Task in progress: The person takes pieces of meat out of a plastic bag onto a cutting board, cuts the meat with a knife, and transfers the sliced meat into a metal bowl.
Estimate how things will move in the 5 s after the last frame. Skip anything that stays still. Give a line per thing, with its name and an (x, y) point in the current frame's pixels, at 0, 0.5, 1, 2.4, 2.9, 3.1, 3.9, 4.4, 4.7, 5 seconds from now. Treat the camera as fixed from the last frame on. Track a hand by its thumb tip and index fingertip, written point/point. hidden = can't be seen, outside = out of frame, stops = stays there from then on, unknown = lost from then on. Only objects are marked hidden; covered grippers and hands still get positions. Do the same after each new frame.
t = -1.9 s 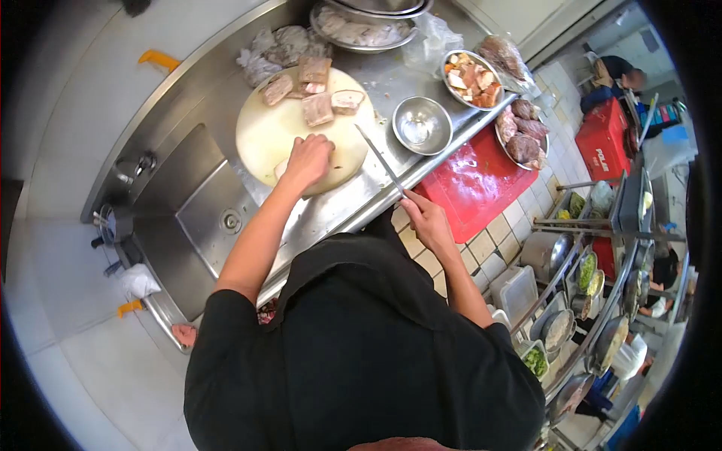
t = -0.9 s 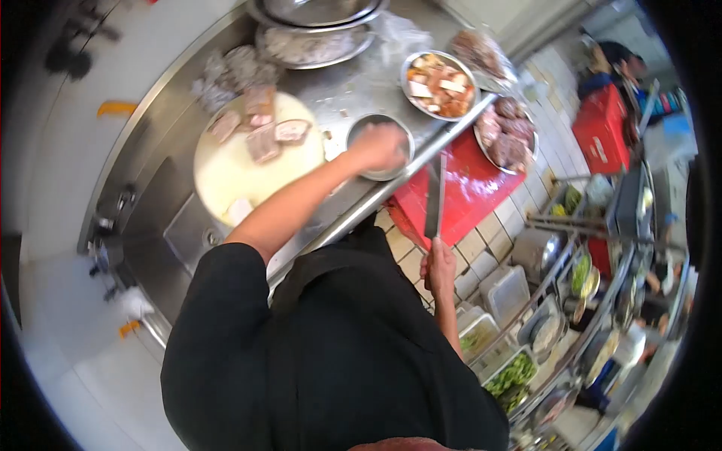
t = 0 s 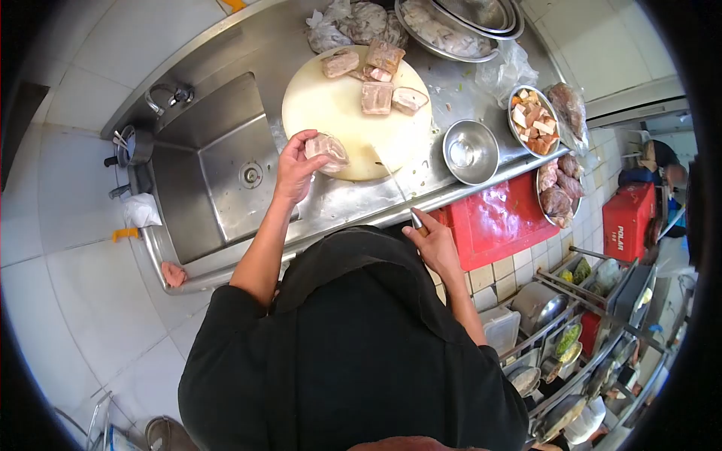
cleaver with wooden handle: (396, 184) (429, 177) (363, 160) (364, 163) (374, 149) (376, 151) (471, 189) (499, 191) (481, 179) (425, 168)
block of pork belly: (326, 150) (332, 150) (339, 158) (343, 157) (327, 156) (324, 149) (340, 138) (351, 131) (351, 131) (357, 128)
thin pork trimming: hidden hidden hidden hidden (383, 141) (383, 141) (401, 142) (540, 118) stops
left hand: (326, 158)/(316, 133) (332, 164)/(322, 132) (346, 172)/(341, 150) (349, 168)/(343, 150) (330, 172)/(321, 150) (328, 162)/(321, 143) (404, 141)/(402, 133) (553, 128)/(544, 109) (417, 150)/(414, 136) (362, 146)/(355, 110)
right hand: (406, 229)/(415, 212) (426, 226)/(431, 215) (386, 210)/(390, 201) (384, 202)/(385, 214) (396, 176)/(388, 196) (398, 188)/(390, 197) (473, 229)/(456, 241) (500, 225)/(483, 234) (478, 220)/(469, 222) (434, 214)/(430, 212)

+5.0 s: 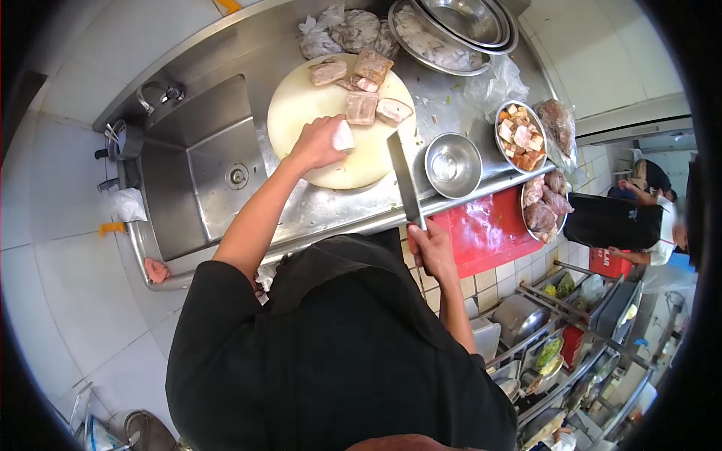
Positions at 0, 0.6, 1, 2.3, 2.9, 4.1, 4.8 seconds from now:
cleaver with wooden handle: (405, 180) (392, 181) (392, 182) (389, 169) (391, 168) (377, 173) (390, 171)
block of pork belly: (341, 136) (318, 130) (328, 166) (357, 162) (353, 163) (355, 162) (342, 145)
left hand: (344, 155)/(339, 119) (320, 148)/(310, 112) (330, 190)/(326, 166) (362, 171)/(371, 144) (355, 173)/(365, 143) (352, 180)/(362, 161) (348, 163)/(345, 140)
right hand: (411, 227)/(408, 224) (390, 229)/(397, 219) (389, 228)/(396, 221) (404, 208)/(393, 213) (404, 206)/(393, 211) (395, 210)/(383, 217) (404, 209)/(389, 214)

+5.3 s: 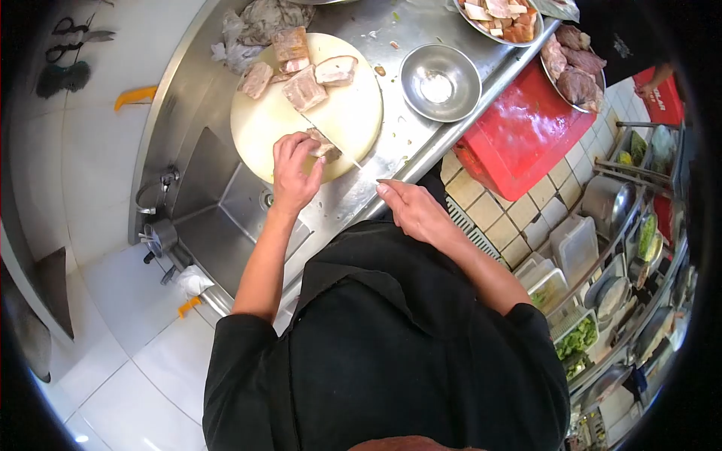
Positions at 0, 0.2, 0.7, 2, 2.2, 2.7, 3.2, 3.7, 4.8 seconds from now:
cleaver with wooden handle: (341, 151) (342, 146) (342, 149) (340, 153) (323, 142) (325, 150) (328, 154) (312, 139) (316, 146)
right hand: (381, 187)/(382, 190) (387, 187)/(384, 184) (388, 187)/(388, 191) (378, 184)/(384, 197) (357, 171)/(366, 184) (371, 186)/(376, 193) (373, 189)/(379, 196) (348, 170)/(358, 180) (359, 180)/(368, 192)

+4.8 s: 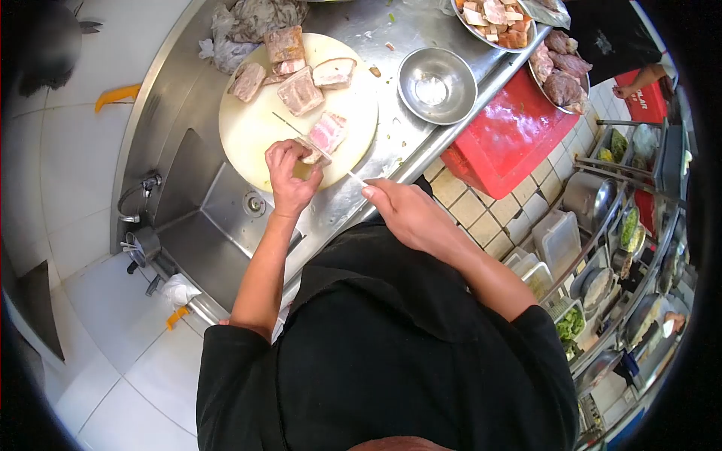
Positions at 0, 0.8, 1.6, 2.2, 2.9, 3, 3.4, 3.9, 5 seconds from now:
cleaver with wooden handle: (322, 151) (314, 153) (313, 154) (318, 166) (365, 192) (400, 198) (378, 164) (354, 162) (332, 152)
block of pork belly: (309, 154) (306, 161) (307, 160) (273, 176) stops
stack of pink pork belly slices: (328, 132) (328, 132) (328, 132) (328, 132) (334, 134) (338, 138) (335, 145) (329, 153) (328, 159)
left hand: (315, 168)/(306, 155) (314, 170)/(305, 158) (313, 169)/(304, 158) (268, 198)/(261, 186) (330, 155)/(317, 131) (335, 156)/(321, 133) (340, 157)/(324, 152) (336, 173)/(315, 140) (326, 167)/(321, 155)
right hand: (369, 187)/(374, 198) (357, 189)/(361, 190) (349, 185)/(357, 196) (359, 199)/(366, 188) (416, 234)/(419, 209) (434, 234)/(435, 213) (409, 208)/(413, 216) (387, 202)/(393, 191) (370, 183)/(381, 182)

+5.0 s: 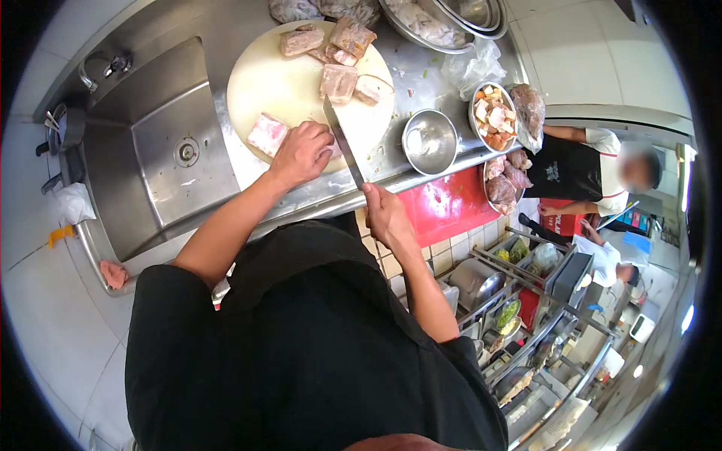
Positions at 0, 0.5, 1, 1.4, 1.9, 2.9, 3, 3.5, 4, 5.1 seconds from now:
cleaver with wooden handle: (344, 144) (342, 145) (338, 149) (342, 156) (338, 145) (328, 141) (330, 141) (331, 155) stops
left hand: (327, 153)/(330, 141) (325, 152)/(327, 140) (323, 154)/(327, 140) (321, 153)/(324, 141) (317, 156)/(321, 145) (311, 157)/(316, 147) (308, 159)/(313, 151) (310, 158)/(316, 150) (309, 157)/(313, 150) (308, 154)/(311, 145)
right hand: (368, 186)/(366, 190) (366, 183)/(363, 190) (360, 188)/(359, 189) (369, 195)/(365, 203) (368, 184)/(367, 211) (355, 177)/(349, 195) (358, 176)/(352, 197) (359, 195)/(357, 204) stops

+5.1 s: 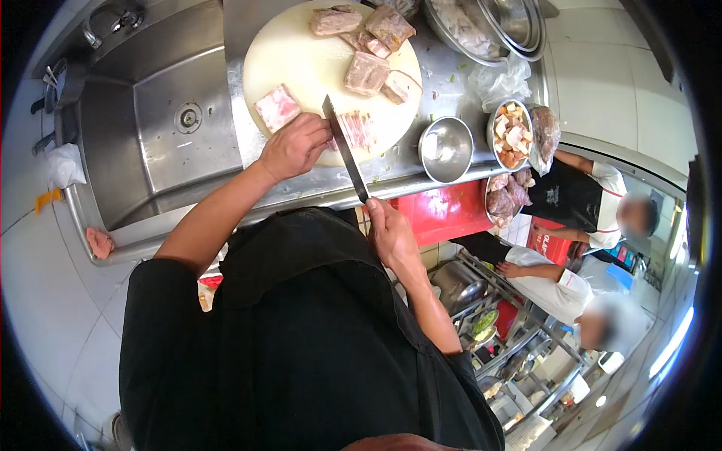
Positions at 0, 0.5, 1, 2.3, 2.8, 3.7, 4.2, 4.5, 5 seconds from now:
cleaver with wooden handle: (345, 150) (342, 135) (346, 141) (353, 145) (349, 149) (346, 147) (358, 159) (406, 157) (376, 177)
stack of pink pork belly slices: (352, 131) (354, 129) (353, 129) (360, 130) (356, 129) (353, 126) (357, 126) (356, 126) (368, 127)
left hand: (325, 145)/(330, 136) (325, 141)/(328, 135) (326, 139)/(328, 131) (331, 140)/(335, 131) (330, 140)/(335, 131) (330, 140)/(333, 131) (328, 136)/(329, 130) (339, 139)/(333, 120) (370, 134)/(365, 104)
right hand: (373, 200)/(369, 203) (366, 183)/(360, 188) (371, 185)/(362, 196) (377, 195)/(370, 199) (371, 198)/(365, 201) (368, 196)/(365, 198) (386, 203)/(379, 217) (428, 202)/(411, 228) (393, 195)/(380, 234)

